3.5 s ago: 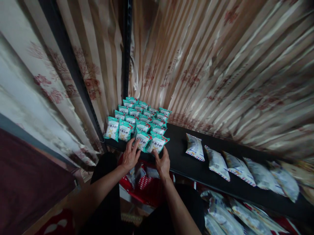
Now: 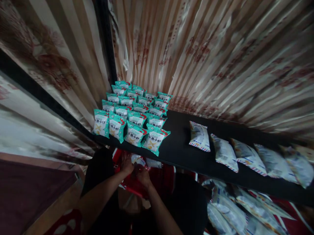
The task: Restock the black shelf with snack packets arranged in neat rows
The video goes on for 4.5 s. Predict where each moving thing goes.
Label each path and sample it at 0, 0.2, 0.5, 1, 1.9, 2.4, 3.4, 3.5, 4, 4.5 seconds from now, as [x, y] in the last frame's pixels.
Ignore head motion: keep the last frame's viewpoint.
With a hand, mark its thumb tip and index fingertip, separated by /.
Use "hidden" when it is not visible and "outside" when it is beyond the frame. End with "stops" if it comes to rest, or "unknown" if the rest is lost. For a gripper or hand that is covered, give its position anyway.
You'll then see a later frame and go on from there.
white and orange snack packet with striped edges: [138, 161] [139, 161] [139, 162] [139, 171] [183, 176] [202, 130] [184, 111] [182, 109] [177, 109] [175, 111]

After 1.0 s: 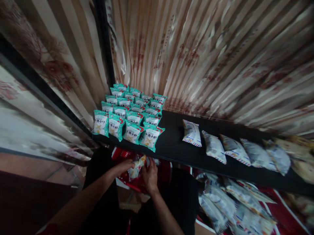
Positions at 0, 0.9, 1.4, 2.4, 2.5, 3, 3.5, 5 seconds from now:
white and orange snack packet with striped edges: [137, 167] [176, 165] [193, 125] [178, 110] [176, 108] [172, 108] [170, 111] [170, 111]
white and orange snack packet with striped edges: hidden [140, 180] hidden hidden hidden hidden hidden [138, 159]
left hand: [135, 168]/[136, 168] [185, 157]/[181, 154] [197, 137]/[194, 129] [182, 118]/[180, 114] [180, 117]/[179, 113] [178, 117]/[178, 111] [182, 137]/[181, 129] [139, 160]/[139, 161]
right hand: [145, 167]/[149, 158] [183, 171]/[177, 160] [190, 137]/[186, 137] [178, 117]/[176, 118] [177, 115]/[176, 116] [174, 114]/[174, 112] [180, 130]/[179, 125] [138, 162]/[138, 166]

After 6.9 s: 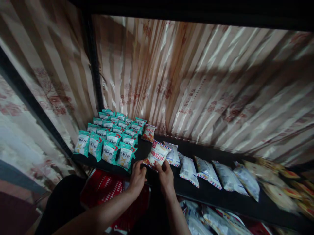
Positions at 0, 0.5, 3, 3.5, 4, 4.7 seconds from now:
white and orange snack packet with striped edges: [157, 155] [151, 134] [147, 134] stops
white and orange snack packet with striped edges: hidden hidden [124, 183] [114, 192] [115, 202] [153, 187]
left hand: [145, 167]/[144, 161] [148, 149]/[145, 142] unknown
right hand: [157, 162]/[159, 157] [151, 142]/[154, 137] [125, 180]/[125, 181] [119, 193]/[120, 192] [117, 213]/[123, 194] [150, 195]/[148, 187]

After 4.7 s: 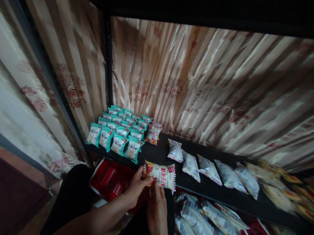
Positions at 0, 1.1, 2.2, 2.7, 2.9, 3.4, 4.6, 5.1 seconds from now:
white and orange snack packet with striped edges: [160, 176] [154, 135] [152, 132] [153, 135] stops
white and orange snack packet with striped edges: [175, 151] [175, 151] [175, 151] [176, 149] [176, 148] [170, 162] [159, 166] [157, 151]
left hand: [154, 177]/[152, 168] [151, 156]/[149, 145] [151, 156]/[151, 145] [148, 175]/[155, 170] [149, 182]/[156, 177] [154, 178]/[157, 173] [149, 167]/[149, 166] [149, 169]/[146, 154]
right hand: [157, 182]/[154, 176] [153, 143]/[156, 138] [157, 141]/[159, 139] [166, 153]/[169, 149] [169, 156]/[170, 150] [179, 169]/[176, 167] [167, 177]/[164, 168] [156, 158]/[157, 152]

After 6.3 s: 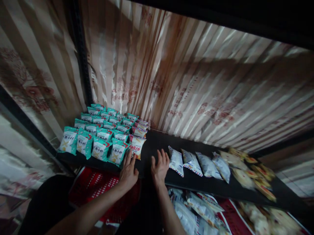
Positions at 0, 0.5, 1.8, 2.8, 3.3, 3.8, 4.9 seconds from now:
white and orange snack packet with striped edges: [176, 161] [173, 159] [142, 196] [136, 157] [136, 157] stops
left hand: [133, 170]/[136, 154] [135, 178]/[140, 165] [143, 195]/[140, 190] [126, 184]/[133, 171] [124, 182]/[132, 170] [113, 174]/[121, 160] [115, 172]/[120, 158]
right hand: [153, 157]/[157, 151] [167, 169]/[172, 160] [144, 201]/[143, 180] [137, 162]/[138, 157] [137, 164]/[144, 156] [134, 160]/[145, 152] [137, 157]/[140, 151]

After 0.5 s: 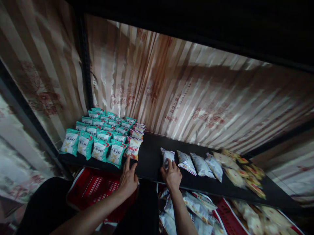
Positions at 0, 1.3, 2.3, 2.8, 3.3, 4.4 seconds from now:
white and orange snack packet with striped edges: [168, 159] [138, 190] [133, 157] stops
left hand: [133, 176]/[138, 164] [139, 189]/[136, 185] [124, 182]/[130, 169] [122, 179]/[129, 168] [112, 172]/[120, 159] [113, 171]/[118, 158]
right hand: [163, 168]/[167, 160] [141, 195]/[139, 176] [134, 161]/[136, 156] [134, 163]/[141, 156] [132, 160]/[142, 153] [134, 156]/[137, 151]

